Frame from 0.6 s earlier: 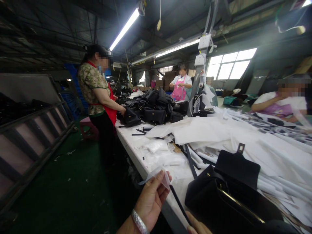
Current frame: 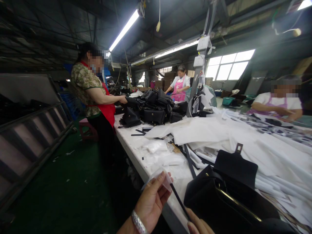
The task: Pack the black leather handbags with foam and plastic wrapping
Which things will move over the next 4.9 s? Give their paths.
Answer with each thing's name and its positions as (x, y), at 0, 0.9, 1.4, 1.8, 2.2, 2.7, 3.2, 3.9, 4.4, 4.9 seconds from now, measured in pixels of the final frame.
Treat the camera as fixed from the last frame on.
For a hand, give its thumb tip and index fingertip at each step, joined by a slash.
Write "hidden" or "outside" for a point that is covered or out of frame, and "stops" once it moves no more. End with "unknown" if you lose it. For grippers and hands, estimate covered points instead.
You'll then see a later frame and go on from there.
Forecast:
black leather handbag with strap: hidden hidden (249, 197) (255, 204) (254, 193) (252, 179) (247, 176) (247, 177) (240, 182) (239, 183)
translucent plastic sleeve: (160, 178) (155, 148) (153, 136) (174, 128) (205, 133) (241, 141) (239, 137) (231, 142) (236, 141) (254, 150)
left hand: (164, 174)/(165, 175) (169, 155)/(170, 151) (210, 167)/(214, 167) (239, 154)/(239, 160) (254, 141)/(249, 148) (254, 135)/(245, 142) (250, 135)/(230, 136) (256, 137)/(233, 141) (269, 139)/(260, 143) (280, 149)/(270, 152)

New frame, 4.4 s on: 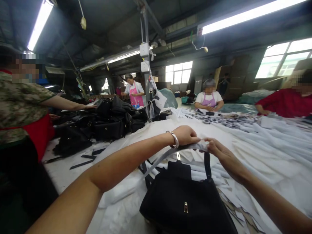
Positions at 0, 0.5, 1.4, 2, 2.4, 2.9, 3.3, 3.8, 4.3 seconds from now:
black leather handbag with strap: (184, 205) (184, 204) (184, 208) (184, 210) (184, 212) (186, 212) (187, 213) outside outside
translucent plastic sleeve: (178, 149) (192, 154) (193, 154) (195, 156) (188, 157) (188, 154) (186, 150) (188, 179) outside
left hand: (200, 141)/(195, 146) (210, 147)/(204, 153) (199, 146)/(194, 154) (207, 151)/(195, 154) (189, 151)/(178, 158) (193, 147)/(187, 148) (196, 143)/(192, 142) (205, 177)/(204, 170) unknown
right hand: (206, 143)/(201, 144) (214, 145)/(202, 143) (202, 152)/(196, 149) (198, 155)/(193, 156) (197, 157)/(196, 161) (209, 172)/(212, 178) (198, 174)/(192, 174) (212, 225)/(199, 201) outside

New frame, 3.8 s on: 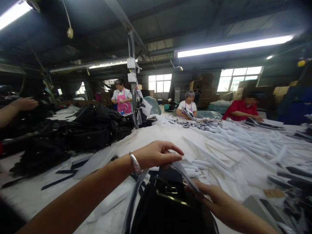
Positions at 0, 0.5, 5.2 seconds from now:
black leather handbag with strap: (172, 208) outside outside
translucent plastic sleeve: (175, 166) (172, 219) outside
left hand: (186, 158)/(185, 157) (166, 230)/(177, 213) (125, 201)/(133, 186)
right hand: (193, 194)/(184, 183) outside unknown

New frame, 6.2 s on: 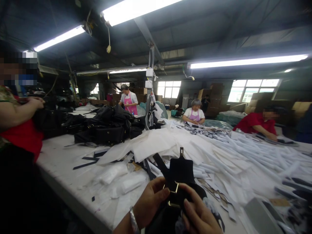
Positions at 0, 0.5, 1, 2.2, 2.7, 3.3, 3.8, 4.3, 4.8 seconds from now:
black leather handbag with strap: (181, 203) (193, 226) (194, 227) (192, 221) (191, 225) (190, 232) (182, 227) (181, 230) (181, 232)
translucent plastic sleeve: (207, 209) (196, 231) (196, 217) (197, 205) (193, 205) hidden hidden hidden (188, 211)
left hand: (171, 191)/(175, 183) (190, 204)/(191, 190) (193, 204)/(194, 191) (186, 204)/(186, 186) (185, 197)/(181, 192) (191, 199)/(187, 196) (187, 203)/(186, 199) (188, 196)/(184, 192) (188, 191)/(182, 190)
right hand: (184, 197)/(177, 185) (195, 174)/(185, 173) (214, 186)/(206, 179) (228, 195)/(222, 190) (205, 194)/(200, 188) (201, 198)/(198, 190) (193, 211)/(187, 197) (215, 183)/(208, 184) (203, 142)/(190, 129)

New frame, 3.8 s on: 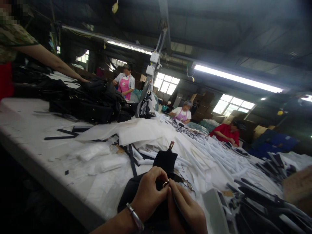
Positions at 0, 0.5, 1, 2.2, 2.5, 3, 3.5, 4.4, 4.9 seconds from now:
black leather handbag with strap: (158, 205) (160, 207) (163, 208) (157, 203) (156, 203) (152, 200) (147, 197) (148, 193) (149, 195)
translucent plastic sleeve: hidden hidden (172, 192) (164, 188) (155, 187) (152, 188) (154, 185) (161, 189) (162, 189)
left hand: (167, 186)/(166, 183) (169, 180)/(166, 177) (170, 177)/(165, 175) (161, 181)/(161, 171) (159, 180)/(163, 172) (110, 173)/(114, 168) (108, 179)/(116, 176) (134, 180)/(141, 172) (137, 179)/(141, 176)
right hand: (171, 193)/(168, 181) (205, 171)/(194, 173) (211, 133)/(196, 121) (164, 175)/(166, 175) (160, 183)/(156, 171) (160, 182)/(157, 175) (163, 177)/(159, 170) (168, 181)/(165, 169) (171, 183)/(167, 171)

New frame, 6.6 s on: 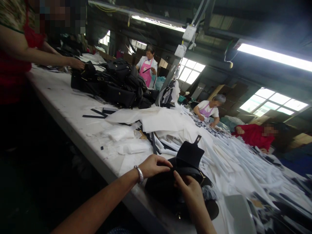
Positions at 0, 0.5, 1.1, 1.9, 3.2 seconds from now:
right hand: (174, 171)/(173, 179) (174, 172)/(173, 179) (172, 171)/(171, 176) (172, 171)/(173, 177) (175, 174)/(175, 169)

